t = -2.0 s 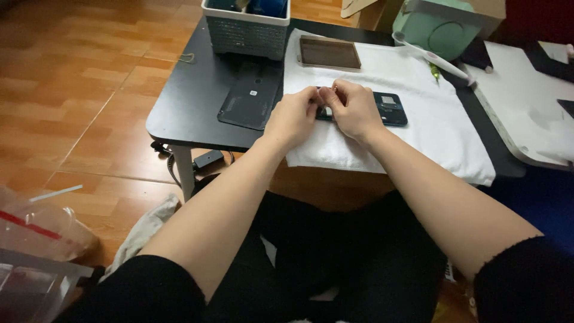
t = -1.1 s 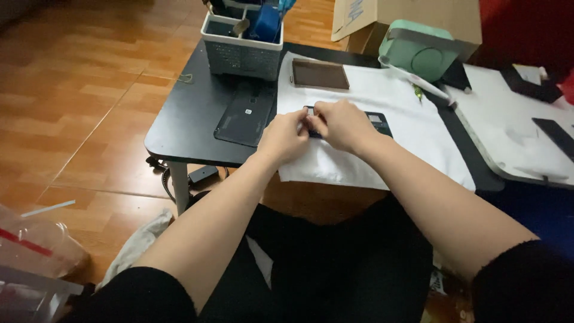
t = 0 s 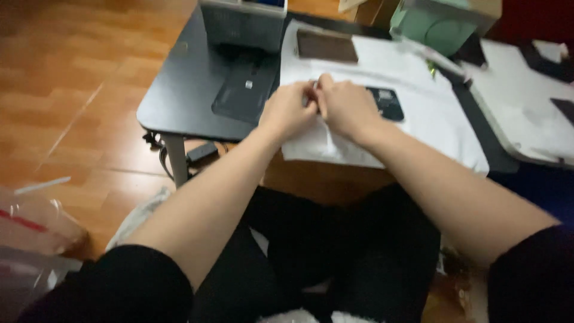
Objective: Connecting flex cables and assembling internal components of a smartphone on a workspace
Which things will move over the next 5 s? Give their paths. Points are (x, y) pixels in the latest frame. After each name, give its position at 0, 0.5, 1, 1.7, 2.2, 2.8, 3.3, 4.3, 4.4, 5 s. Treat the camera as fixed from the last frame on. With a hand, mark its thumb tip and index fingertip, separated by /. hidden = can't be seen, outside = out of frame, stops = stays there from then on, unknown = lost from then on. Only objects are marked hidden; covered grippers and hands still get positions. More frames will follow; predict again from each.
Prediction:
right hand: (317, 93)/(325, 89) (321, 90)/(319, 84) (323, 96)/(309, 79) (326, 95)/(310, 75) (322, 87)/(308, 74) (319, 91)/(307, 80) (321, 93)/(308, 81) (319, 97)/(303, 81) (318, 91)/(310, 83) (322, 95)/(312, 85)

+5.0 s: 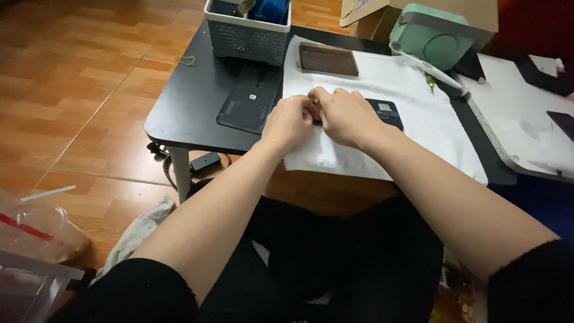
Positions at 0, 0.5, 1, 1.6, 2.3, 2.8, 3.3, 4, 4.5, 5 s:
small metal screwdriver: hidden hidden hidden hidden (379, 103) (372, 104) (376, 96) (411, 100) stops
left hand: (306, 115)/(317, 118) (315, 118)/(317, 114) (323, 121)/(317, 115) (321, 120)/(319, 118) (307, 54)/(313, 53) (311, 62)/(315, 62) (317, 103)/(324, 77) (296, 92)/(304, 60) (314, 82)/(319, 67) (317, 83)/(319, 68)
right hand: (322, 108)/(313, 99) (318, 110)/(310, 99) (316, 107)/(310, 99) (352, 104)/(340, 80) (376, 97)/(375, 89) (369, 103)/(369, 97) (378, 92)/(377, 90) (407, 94)/(407, 104) (401, 99)/(404, 106) (399, 99)/(403, 107)

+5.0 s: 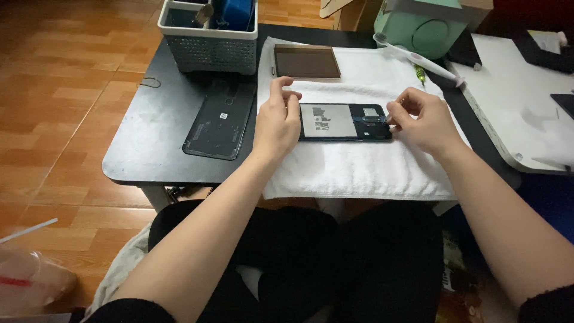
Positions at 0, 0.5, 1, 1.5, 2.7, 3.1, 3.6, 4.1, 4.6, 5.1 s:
left hand: (291, 97)/(292, 81) (294, 107)/(296, 84) (357, 194)/(368, 169) (382, 225)/(395, 200) (366, 117)/(356, 96) (364, 119)/(357, 108) stops
right hand: (385, 106)/(390, 114) (387, 104)/(394, 114) (388, 107)/(399, 116) (384, 106)/(398, 122) (390, 109)/(398, 120) (391, 106)/(396, 117) (387, 107)/(394, 114) (388, 108)/(394, 114) (380, 110)/(383, 116) (385, 111)/(391, 126)

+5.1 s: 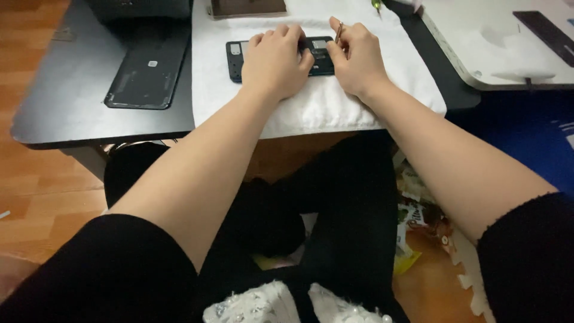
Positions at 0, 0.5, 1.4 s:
left hand: (306, 49)/(300, 44) (305, 50)/(299, 43) (342, 21)/(342, 23)
right hand: (332, 42)/(339, 57) (331, 44)/(338, 55) (329, 42)/(357, 24)

